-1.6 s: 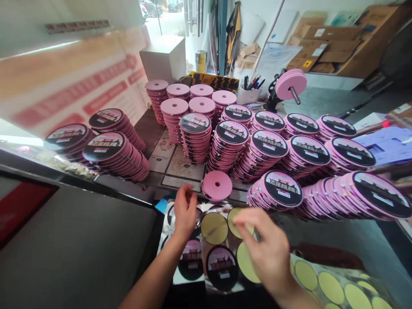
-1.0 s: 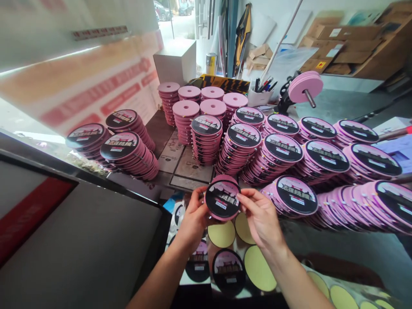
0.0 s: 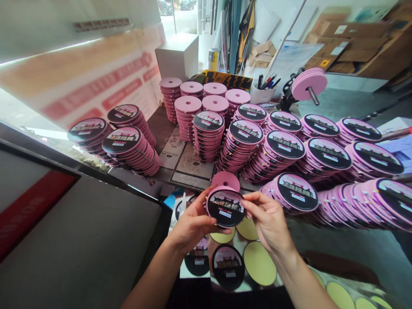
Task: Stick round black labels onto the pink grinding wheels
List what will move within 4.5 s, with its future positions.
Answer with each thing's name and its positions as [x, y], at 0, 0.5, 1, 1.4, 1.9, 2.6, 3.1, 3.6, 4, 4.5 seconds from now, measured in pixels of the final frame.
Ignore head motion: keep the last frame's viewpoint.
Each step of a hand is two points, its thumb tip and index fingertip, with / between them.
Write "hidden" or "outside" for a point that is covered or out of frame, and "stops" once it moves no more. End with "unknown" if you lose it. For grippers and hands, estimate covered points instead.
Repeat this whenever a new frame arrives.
round black label: [225, 208] [225, 208] [226, 205] [237, 209] [303, 186] [306, 187] stops
pink grinding wheel: [225, 206] [225, 206] [226, 205] [236, 208] [302, 188] [306, 189] stops
round black label: [228, 267] [228, 267] [228, 267] [228, 267] [228, 267] [233, 263] [233, 260] [247, 270] [228, 186] [231, 210]
pink grinding wheel: [225, 182] [225, 182] [225, 182] [225, 182] [225, 182] [225, 182] [225, 182] [225, 182] [225, 189] [229, 208]
left hand: [219, 223]/[217, 187] [219, 223]/[218, 187] [224, 223]/[219, 185] [228, 211]/[221, 186] [215, 214]/[212, 199] [232, 253]/[233, 235] [230, 251]/[223, 218] [207, 207]/[201, 190] [214, 189]/[216, 177] [220, 225]/[220, 190]
right hand: [241, 201]/[244, 199] [241, 202]/[244, 200] [240, 199]/[240, 200] [259, 195]/[256, 188] [322, 179]/[320, 178] [239, 247]/[239, 242] [235, 241]/[236, 244] [259, 243]/[255, 246] [240, 185]/[242, 184] [243, 201]/[245, 198]

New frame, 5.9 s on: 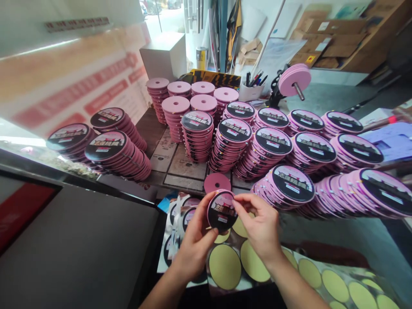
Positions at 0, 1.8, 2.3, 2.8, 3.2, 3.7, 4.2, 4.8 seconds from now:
round black label: [222, 212] [300, 176] stops
pink grinding wheel: [221, 211] [300, 178] stops
round black label: hidden hidden [260, 208] [247, 215] [248, 218] [251, 220] [251, 222] [226, 214]
round black label: hidden hidden [271, 237] [254, 251] [258, 257] [256, 264] stops
label backing sheet with yellow circles: [238, 247] [260, 258] [364, 294] [351, 290] [339, 287] stops
glossy sheet of black labels: [189, 240] [189, 240] [218, 229] [195, 236] [197, 246] [192, 244] stops
left hand: [222, 227]/[215, 194] [243, 256]/[235, 245] [214, 239]/[217, 220] [164, 248]/[174, 229] [228, 224]/[235, 213] [246, 223]/[249, 208] [246, 224]/[249, 208] [204, 192]/[205, 185]
right hand: [235, 201]/[233, 200] [293, 245]/[292, 251] outside unknown

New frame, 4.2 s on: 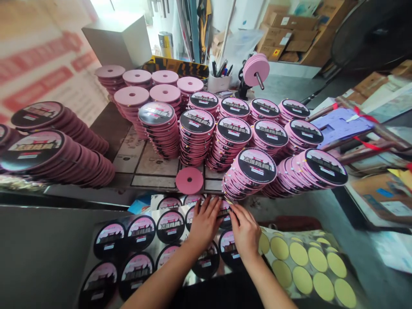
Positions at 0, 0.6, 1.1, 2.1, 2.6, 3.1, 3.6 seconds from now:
round black label: [224, 214] [194, 212] [191, 199] [190, 211] stops
pink grinding wheel: [189, 180] [189, 180] [191, 202] [189, 210] stops
left hand: [220, 217]/[221, 201] [173, 193]/[174, 185] [181, 202]/[182, 185] [184, 237]/[170, 199] [186, 229]/[172, 199] [185, 228]/[171, 198] [184, 229]/[169, 202]
right hand: [233, 210]/[229, 204] [210, 207]/[212, 206] [201, 192]/[204, 189] [203, 206]/[206, 203] [203, 205]/[207, 203] [204, 204]/[206, 203] [199, 203]/[203, 197]

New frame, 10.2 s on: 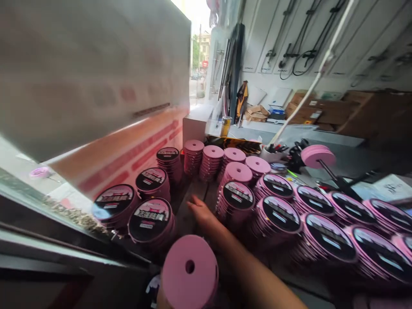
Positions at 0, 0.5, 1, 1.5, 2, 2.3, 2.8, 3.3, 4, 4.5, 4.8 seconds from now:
round black label: hidden outside outside outside outside outside outside outside outside outside [312, 256]
pink grinding wheel: hidden [253, 257] [300, 261] [311, 269] [287, 250] [277, 244] [295, 253] [295, 253] [295, 253] [295, 253] [296, 265]
stack of plain pink wheels: hidden [254, 272] [305, 280] [320, 294] [291, 271] [279, 264] [301, 282] stops
right hand: [186, 198]/[185, 190] outside/[323, 297] outside/[367, 293] outside/[335, 282] outside outside outside outside outside outside [359, 277]/[345, 260]

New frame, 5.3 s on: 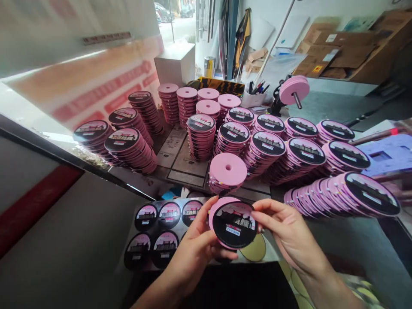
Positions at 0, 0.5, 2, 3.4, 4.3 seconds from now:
pink grinding wheel: [225, 220] [236, 227] stops
left hand: [224, 230]/[216, 199] [231, 247]/[226, 206] [234, 243]/[226, 206] [235, 247]/[226, 205] [237, 242]/[228, 205]
right hand: [249, 215]/[251, 210] [254, 220]/[254, 219] stops

